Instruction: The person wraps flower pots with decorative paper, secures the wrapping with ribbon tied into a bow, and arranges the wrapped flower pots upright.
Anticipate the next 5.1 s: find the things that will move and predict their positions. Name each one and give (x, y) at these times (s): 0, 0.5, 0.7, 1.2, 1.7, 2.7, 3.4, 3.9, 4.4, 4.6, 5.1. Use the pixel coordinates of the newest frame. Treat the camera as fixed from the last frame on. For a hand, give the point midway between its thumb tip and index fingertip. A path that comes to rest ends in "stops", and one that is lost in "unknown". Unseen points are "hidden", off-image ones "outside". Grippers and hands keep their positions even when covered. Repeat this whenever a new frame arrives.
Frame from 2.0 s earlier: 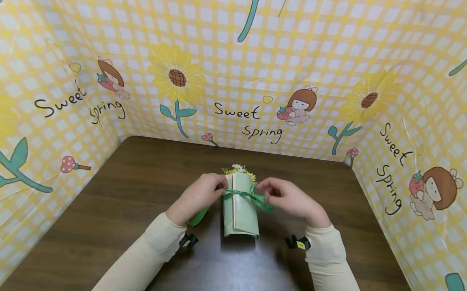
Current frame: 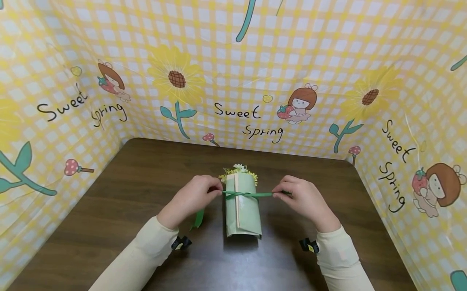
left hand: (216, 193) (213, 197) (212, 196) (213, 196) (214, 196) (215, 198) (228, 194) (226, 194) (228, 195) (228, 196) (226, 192)
right hand: (265, 195) (268, 197) (270, 196) (275, 195) (279, 198) (279, 204) (250, 204) (244, 204) (241, 207) (241, 207) (245, 211)

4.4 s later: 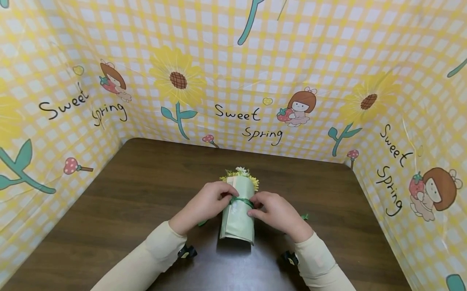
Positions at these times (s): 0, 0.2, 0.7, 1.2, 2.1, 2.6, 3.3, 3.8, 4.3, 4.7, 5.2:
right hand: (240, 208) (240, 208) (243, 212) (250, 209) (263, 217) (272, 213) (229, 162) (237, 185) (231, 193) stops

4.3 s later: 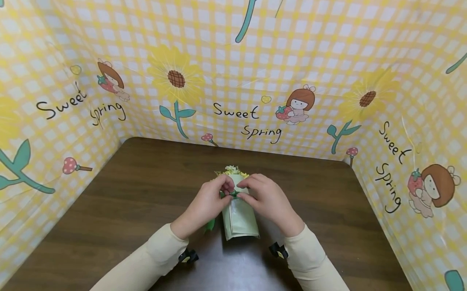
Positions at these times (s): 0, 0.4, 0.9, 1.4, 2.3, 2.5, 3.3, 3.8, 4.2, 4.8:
green satin ribbon: (236, 195) (234, 193) (236, 191) (234, 195) (226, 197) (227, 197) (228, 191) (230, 191) (235, 194) (234, 196)
left hand: (225, 192) (225, 190) (226, 190) (228, 195) (208, 195) (212, 197) (210, 185) (213, 180) (221, 192) (223, 198)

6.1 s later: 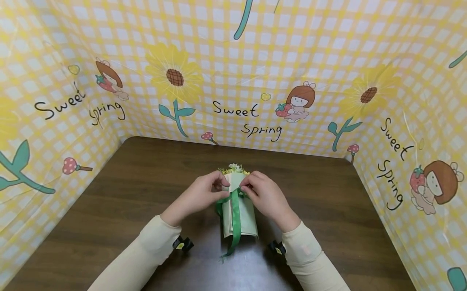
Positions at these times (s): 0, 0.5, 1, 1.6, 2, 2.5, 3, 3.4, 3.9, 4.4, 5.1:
left hand: (221, 190) (228, 191) (231, 189) (234, 188) (235, 188) (236, 188) (237, 191) (238, 190) (236, 189) (236, 188) (233, 187)

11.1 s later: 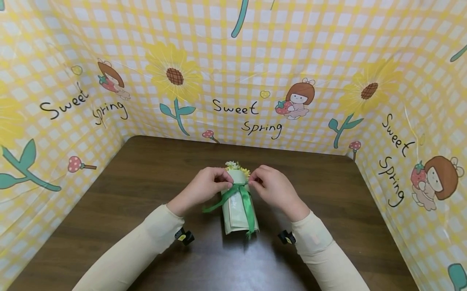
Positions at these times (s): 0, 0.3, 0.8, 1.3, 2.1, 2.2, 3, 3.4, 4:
left hand: (224, 184) (224, 185) (221, 187) (219, 188) (216, 189) (216, 190) (212, 190) stops
right hand: (242, 182) (243, 183) (246, 185) (248, 186) (251, 187) stops

